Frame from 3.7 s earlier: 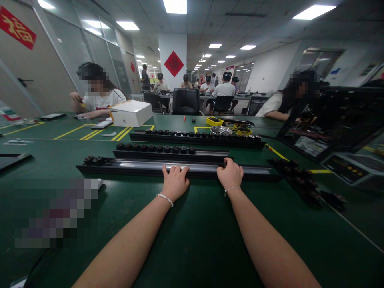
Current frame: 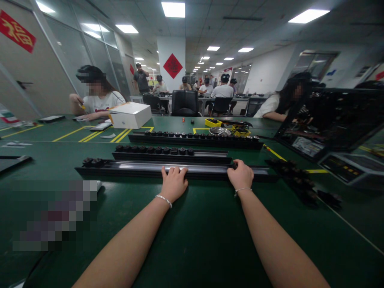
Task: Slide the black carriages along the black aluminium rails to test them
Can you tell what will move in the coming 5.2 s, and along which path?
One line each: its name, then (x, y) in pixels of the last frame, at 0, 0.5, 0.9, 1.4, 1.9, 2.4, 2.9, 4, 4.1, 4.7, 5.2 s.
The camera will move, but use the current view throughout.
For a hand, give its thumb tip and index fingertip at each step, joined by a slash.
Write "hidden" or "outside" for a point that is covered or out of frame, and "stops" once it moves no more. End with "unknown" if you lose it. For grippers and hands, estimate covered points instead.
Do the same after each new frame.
black wheeled carriage: (235, 165) (237, 165) (238, 166) (240, 166) (240, 166) (243, 166) (245, 166) (247, 166) (248, 166) (251, 167) (252, 167)
right hand: (233, 169)/(234, 162) (235, 170)/(236, 162) (236, 170)/(237, 162) (238, 170)/(239, 162) (237, 169)/(240, 163) (239, 169)/(243, 163) (241, 169)/(245, 163) (243, 168)/(247, 163) (243, 167)/(248, 163) (246, 167)/(251, 164) (247, 168)/(252, 164)

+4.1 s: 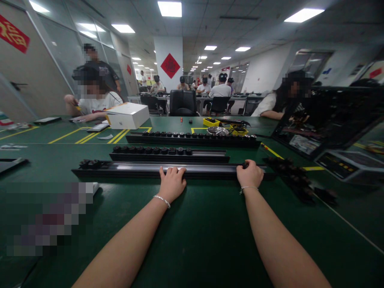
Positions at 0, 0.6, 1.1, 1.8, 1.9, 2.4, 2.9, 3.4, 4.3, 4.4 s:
black wheeled carriage: (245, 165) (249, 166) (250, 166) (254, 167) (255, 167) (257, 166) (259, 167) (263, 167) (272, 167) (273, 168)
right hand: (241, 166)/(245, 162) (244, 166)/(248, 163) (245, 166)/(250, 163) (249, 167)/(254, 163) (250, 167)/(254, 163) (251, 167)/(257, 164) (254, 167)/(257, 165) (257, 167)/(260, 165) (264, 167)/(270, 165) (264, 167)/(271, 165)

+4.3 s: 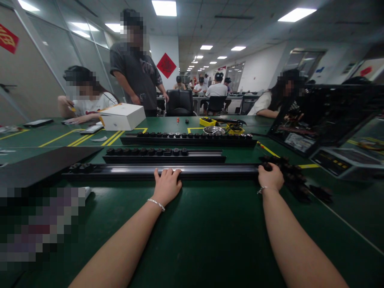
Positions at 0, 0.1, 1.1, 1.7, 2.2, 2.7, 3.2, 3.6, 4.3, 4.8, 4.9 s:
black wheeled carriage: (268, 166) (269, 167) (275, 168) (277, 167) (279, 168) (282, 168) (284, 168) (340, 197) (327, 196) (324, 194) (327, 193)
left hand: (179, 180)/(181, 172) (179, 180)/(181, 172) (179, 179)/(180, 173) (180, 179)/(180, 173) (180, 179)/(180, 173) (180, 180)/(180, 173) (180, 180)/(180, 173) (180, 180)/(180, 172) (179, 180)/(180, 172) (175, 175)/(175, 167) (167, 170)/(166, 162)
right hand: (260, 166)/(266, 164) (260, 166)/(267, 164) (267, 168)/(273, 165) (268, 167)/(275, 166) (271, 167)/(277, 164) (275, 166)/(281, 164) (275, 165)/(285, 164) (323, 192)/(331, 192) (315, 195)/(323, 193) (313, 190)/(320, 190) (316, 188)/(324, 188)

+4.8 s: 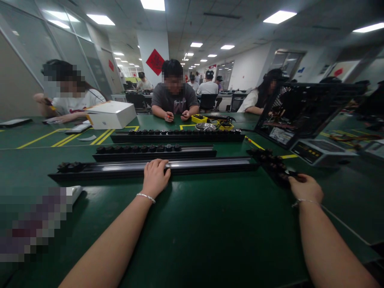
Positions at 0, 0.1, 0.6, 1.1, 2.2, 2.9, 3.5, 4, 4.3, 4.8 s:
black wheeled carriage: (76, 166) (76, 166) (76, 166) (77, 167) (79, 167) (79, 166) (87, 166) (91, 167) (100, 165) (106, 164)
left hand: (168, 169)/(168, 162) (160, 165)/(159, 158) (128, 163)/(116, 157) (101, 164)/(81, 160) (103, 166)/(85, 165) (104, 166)/(85, 165) (103, 165)/(91, 159) (104, 166)/(88, 163) (112, 166)/(96, 161) (114, 164)/(101, 161)
right hand: (291, 176)/(297, 176) (293, 174)/(300, 174) (224, 168)/(223, 159) (217, 163)/(218, 168) stops

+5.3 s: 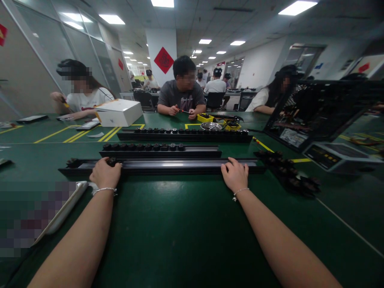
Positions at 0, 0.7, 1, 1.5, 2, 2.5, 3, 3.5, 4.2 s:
black wheeled carriage: (112, 162) (111, 162) (113, 162) (115, 161) (117, 161) (119, 162) (122, 161) (127, 162) (130, 162)
left hand: (120, 162)/(109, 158) (118, 161)/(110, 158) (120, 161)/(112, 158) (122, 161)/(114, 158) (124, 161)/(117, 158) (125, 161)/(119, 158) (128, 161)/(122, 158) (133, 162)/(128, 158) (136, 162)/(132, 158)

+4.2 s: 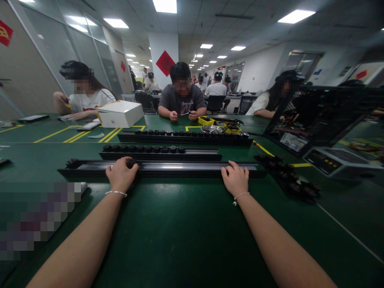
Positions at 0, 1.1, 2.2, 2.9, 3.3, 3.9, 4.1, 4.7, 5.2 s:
black wheeled carriage: (130, 163) (132, 163) (133, 163) (137, 164) (142, 164) (146, 164) (146, 164) (149, 164) (151, 164)
left hand: (136, 163)/(132, 159) (139, 164)/(134, 159) (140, 163)/(137, 159) (143, 164)/(140, 159) (147, 164)/(144, 159) (149, 165)/(144, 158) (150, 165)/(145, 158) unknown

